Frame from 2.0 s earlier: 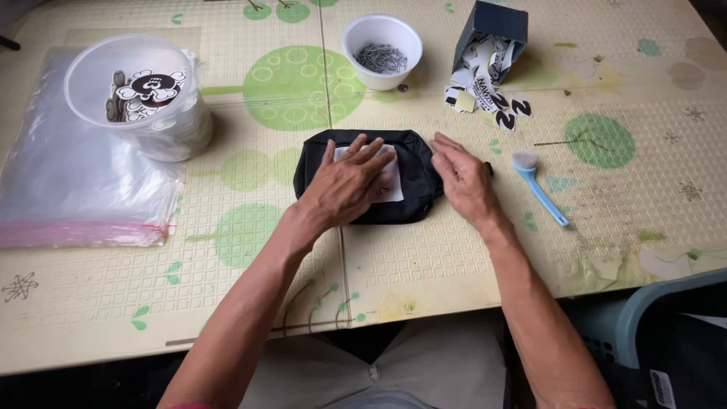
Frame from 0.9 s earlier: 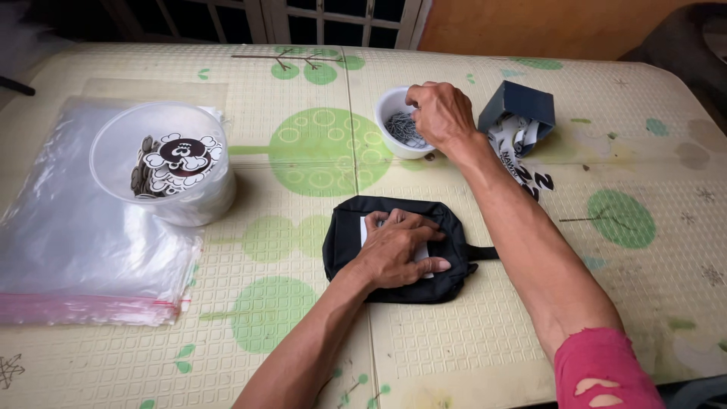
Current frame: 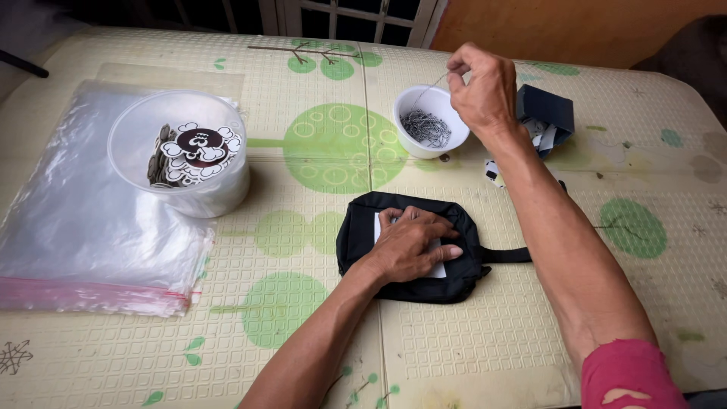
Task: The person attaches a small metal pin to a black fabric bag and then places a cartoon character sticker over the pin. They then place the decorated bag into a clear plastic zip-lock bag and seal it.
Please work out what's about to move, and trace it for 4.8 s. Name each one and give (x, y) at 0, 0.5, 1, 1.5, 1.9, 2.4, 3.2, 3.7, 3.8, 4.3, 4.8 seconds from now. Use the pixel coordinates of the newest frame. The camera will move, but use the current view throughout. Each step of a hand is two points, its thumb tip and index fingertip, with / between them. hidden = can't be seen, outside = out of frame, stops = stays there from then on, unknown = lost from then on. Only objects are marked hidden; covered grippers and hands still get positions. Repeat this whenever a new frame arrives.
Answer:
small metal ball chain: (433, 86) (432, 182) (425, 209) (421, 216) (417, 218) (421, 206) (415, 217) (414, 217) (416, 218) (422, 218) (423, 208)
left hand: (460, 251)/(458, 237) (416, 182)/(411, 179) (430, 216)/(424, 215) (417, 212)/(403, 197) (418, 211)/(405, 195) (424, 212)/(413, 187) (420, 210)/(411, 186) (408, 211)/(404, 189) (409, 211)/(406, 184) (418, 222)/(423, 193) (418, 216)/(413, 194)
right hand: (452, 74)/(450, 69) (451, 180)/(448, 170) (427, 212)/(429, 196) (423, 221)/(423, 208) (423, 223)/(419, 215) (422, 212)/(418, 214) (418, 220)/(414, 211) (424, 219)/(420, 214) (425, 217)/(421, 212) (427, 219)/(425, 218) (433, 202)/(426, 204)

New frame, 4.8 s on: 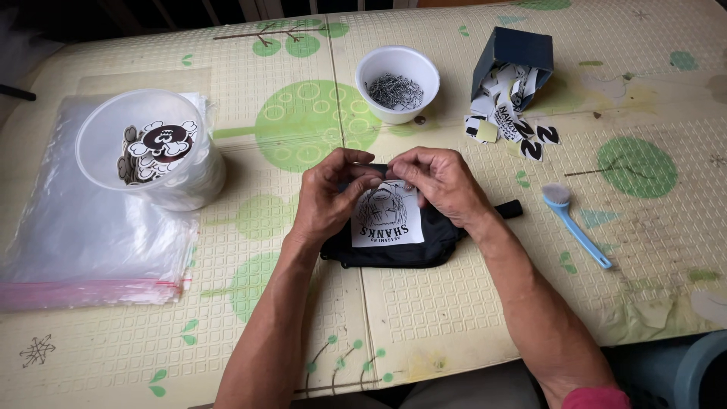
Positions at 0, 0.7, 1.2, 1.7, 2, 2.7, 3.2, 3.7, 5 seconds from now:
small metal ball chain: (385, 173) (378, 173) (382, 169) (381, 172) (381, 173) (375, 171) (462, 207) (482, 243) (444, 256)
left hand: (381, 182)/(374, 160) (379, 173)/(367, 161) (380, 175)/(364, 145) (379, 177)/(367, 146) (377, 173)/(366, 146) (378, 174)/(362, 156) (431, 223)/(425, 210) (437, 247)/(440, 236) (431, 250)/(434, 244)
right hand: (393, 165)/(389, 168) (380, 174)/(376, 172) (389, 167)/(386, 172) (387, 168)/(385, 173) (385, 169)/(383, 174) (386, 173)/(383, 176) (467, 204)/(465, 210) (491, 242)/(486, 243) (449, 253)/(448, 259)

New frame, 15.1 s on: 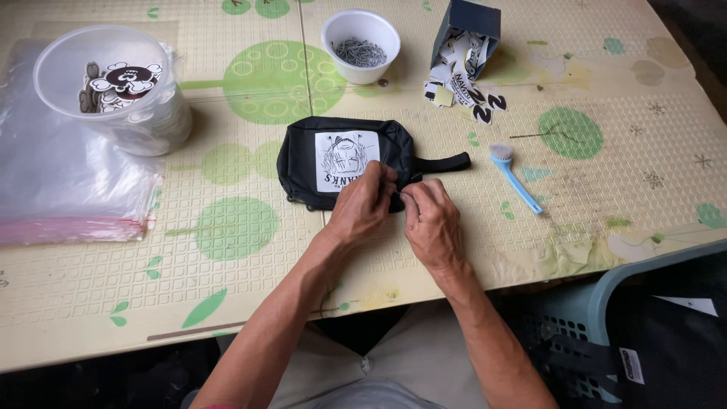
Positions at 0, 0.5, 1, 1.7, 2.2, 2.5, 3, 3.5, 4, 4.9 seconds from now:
left hand: (391, 192)/(392, 179) (386, 188)/(386, 178) (383, 181)/(384, 174) (385, 185)/(381, 175) (382, 181)/(386, 176) (384, 186)/(383, 177) (385, 183)/(378, 176) (388, 183)/(377, 172) (383, 182)/(378, 174) (118, 47)/(118, 55)
right hand: (405, 194)/(402, 195) (398, 192)/(395, 190) (394, 189)/(393, 191) stops

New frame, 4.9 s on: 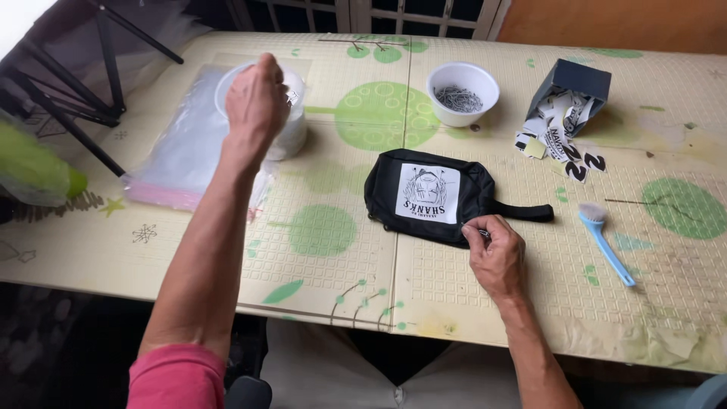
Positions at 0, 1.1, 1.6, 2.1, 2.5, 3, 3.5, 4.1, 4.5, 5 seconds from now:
cartoon skull-and-crossbones sticker: hidden (364, 114) (456, 205) (463, 206) (473, 212) (469, 221) (466, 223) (471, 231) (469, 235) (462, 208)
left hand: (276, 77)/(275, 83) (356, 128)/(372, 113) (449, 209)/(457, 202) (458, 213)/(460, 211) (464, 217)/(466, 217) (464, 228)/(469, 227) (466, 216)/(462, 194) (470, 218)/(474, 214) (476, 223)/(475, 224) (469, 223)/(473, 222)
right hand: (468, 227)/(470, 233) (469, 225)/(471, 229) (472, 220)/(471, 222) (474, 220)/(473, 222) (476, 220)/(474, 220) (478, 221)/(475, 221) (476, 223)/(473, 220) (480, 219)/(476, 217) (470, 226)/(470, 223) (472, 226)/(470, 224)

